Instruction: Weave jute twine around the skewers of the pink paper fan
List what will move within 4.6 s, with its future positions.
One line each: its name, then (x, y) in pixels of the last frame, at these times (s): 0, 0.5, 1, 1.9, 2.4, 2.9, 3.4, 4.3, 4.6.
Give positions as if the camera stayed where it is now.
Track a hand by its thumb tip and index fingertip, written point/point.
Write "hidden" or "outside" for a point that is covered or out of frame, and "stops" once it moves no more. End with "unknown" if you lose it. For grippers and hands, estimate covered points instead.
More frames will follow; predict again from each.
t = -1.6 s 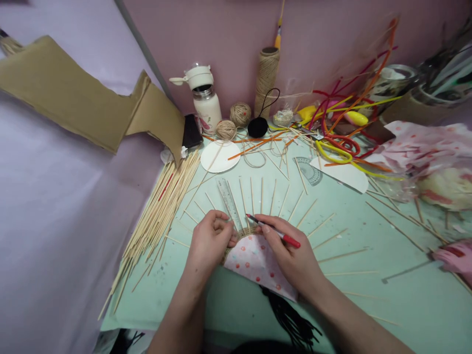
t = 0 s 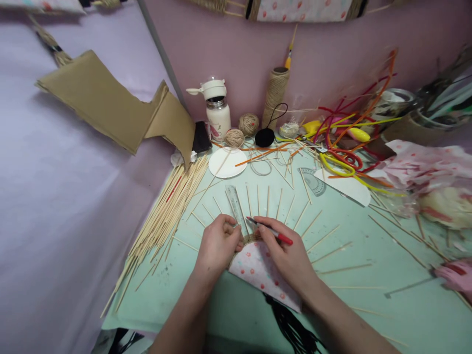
red marker pen: (271, 230) (270, 231) (270, 231) (269, 232) (270, 232) (292, 231) (272, 256) (299, 272) (308, 266)
clear plastic ruler: (237, 209) (237, 210) (237, 211) (236, 209) (236, 210) (228, 209) (230, 209) (244, 219) (252, 215)
pink paper fan with skewers and black tassel: (265, 270) (265, 270) (265, 270) (265, 270) (265, 270) (265, 270) (265, 268) (279, 274) (285, 270)
left hand: (241, 226)/(238, 224) (240, 227)/(238, 225) (242, 227)/(238, 226) (241, 226)/(238, 225) (241, 226)/(238, 225) (233, 214)/(226, 214) (236, 215)/(227, 214) (251, 233)/(240, 230) (259, 235)/(248, 232)
right hand: (261, 226)/(253, 220) (260, 226)/(251, 222) (261, 226)/(253, 222) (260, 228)/(252, 222) (261, 227)/(252, 223) (280, 226)/(271, 211) (258, 282)/(252, 248) (278, 281)/(278, 255) (281, 275)/(288, 250)

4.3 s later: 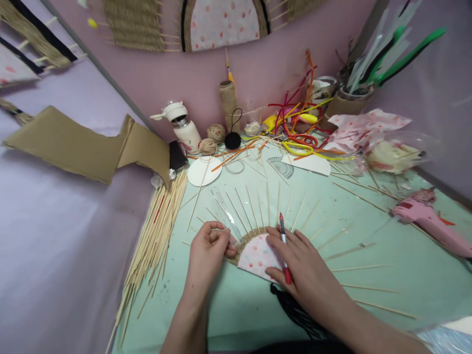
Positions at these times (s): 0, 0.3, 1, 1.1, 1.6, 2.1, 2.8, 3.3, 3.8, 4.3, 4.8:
red marker pen: (285, 250) (291, 242) (276, 220) (274, 220) (277, 218) (276, 219) (271, 213) stops
clear plastic ruler: (225, 216) (231, 210) (239, 199) (239, 200) stops
left hand: (232, 227)/(224, 228) (239, 226)/(231, 227) (244, 216)/(238, 212) (245, 217)/(237, 211) (244, 218)/(226, 197) (245, 218)/(233, 199) (245, 217)/(237, 203) stops
right hand: (269, 264)/(264, 240) (271, 259)/(271, 234) (265, 217)/(257, 209) (264, 218)/(255, 212) (266, 217)/(258, 211) (264, 218)/(256, 212) (262, 212)/(253, 207) stops

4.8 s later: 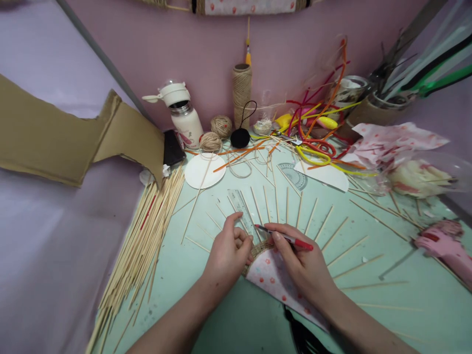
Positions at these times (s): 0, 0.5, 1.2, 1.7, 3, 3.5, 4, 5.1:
red marker pen: (285, 237) (287, 237) (287, 238) (279, 266) (308, 253) (297, 245) (293, 242) (284, 238)
clear plastic ruler: (243, 214) (243, 214) (243, 213) (234, 209) (241, 214) stops
left hand: (252, 235)/(245, 216) (252, 234)/(244, 215) (252, 234)/(244, 215) (241, 226)/(237, 210) (252, 238)/(255, 235) stops
right hand: (275, 233)/(264, 227) (275, 233)/(265, 227) (276, 234)/(265, 227) (273, 287)/(259, 258) (291, 250)/(280, 234) (281, 242)/(273, 236) (282, 238)/(271, 230) (276, 235)/(265, 230)

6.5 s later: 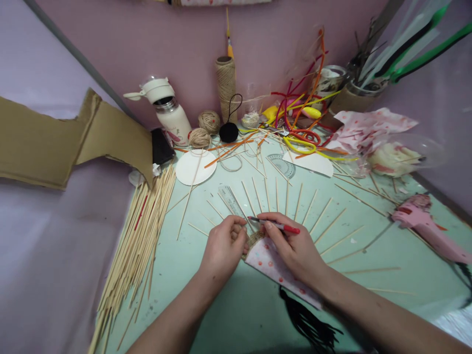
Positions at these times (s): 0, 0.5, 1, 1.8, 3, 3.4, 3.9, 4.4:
red marker pen: (275, 225) (276, 224) (272, 251) (296, 236) (275, 222) stops
clear plastic ruler: (233, 207) (233, 207) (223, 207) (232, 207) stops
left hand: (246, 229)/(247, 226) (246, 228)/(247, 226) (233, 221)/(233, 218) (243, 229)/(244, 225) stops
right hand: (267, 223)/(257, 218) (268, 222)/(258, 217) (264, 282)/(254, 255) (284, 234)/(270, 220) (268, 221)/(256, 214) stops

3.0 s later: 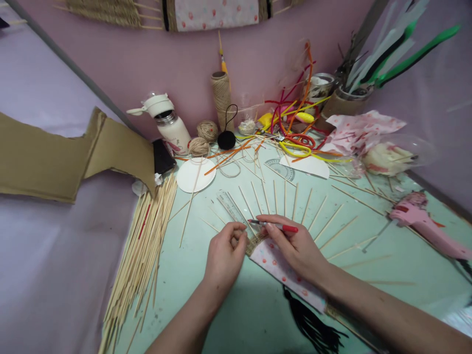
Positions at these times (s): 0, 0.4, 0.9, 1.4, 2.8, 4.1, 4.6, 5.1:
red marker pen: (274, 225) (274, 225) (272, 226) (272, 226) (273, 225) (283, 234) (280, 238) (276, 238)
clear plastic ruler: (234, 212) (234, 213) (233, 212) (233, 211) (233, 211) (226, 219) stops
right hand: (267, 224)/(256, 219) (267, 225)/(256, 219) (266, 226)/(255, 220) (266, 225)/(255, 219) (267, 225)/(255, 220) (274, 234)/(261, 226) (272, 240)/(259, 233) (267, 239)/(255, 233)

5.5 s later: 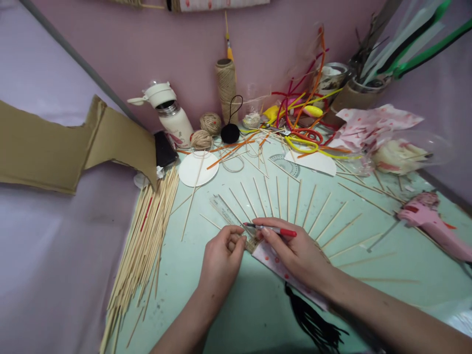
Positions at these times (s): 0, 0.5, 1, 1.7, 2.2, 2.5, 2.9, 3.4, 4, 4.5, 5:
red marker pen: (271, 229) (269, 228) (268, 228) (269, 228) (271, 226) (287, 231) (275, 243) (287, 232) (277, 228) (272, 232) (270, 231)
clear plastic ruler: (228, 215) (228, 215) (227, 215) (227, 215) (227, 214) (215, 214) (220, 215) (226, 216) (228, 216) stops
left hand: (244, 236)/(245, 234) (244, 236)/(244, 235) (243, 236)/(244, 235) (243, 236)/(244, 235) (242, 236)/(242, 233) (230, 231)/(228, 227) (237, 235)/(236, 232) (244, 233)/(242, 231) stops
right hand: (264, 228)/(253, 223) (262, 227)/(252, 223) (262, 227)/(251, 224) (262, 226)/(252, 224) (265, 226)/(254, 222) (278, 235)/(262, 222) (268, 264)/(256, 244) (276, 234)/(262, 225) (268, 228)/(256, 224) (264, 231)/(252, 226) (261, 231)/(249, 227)

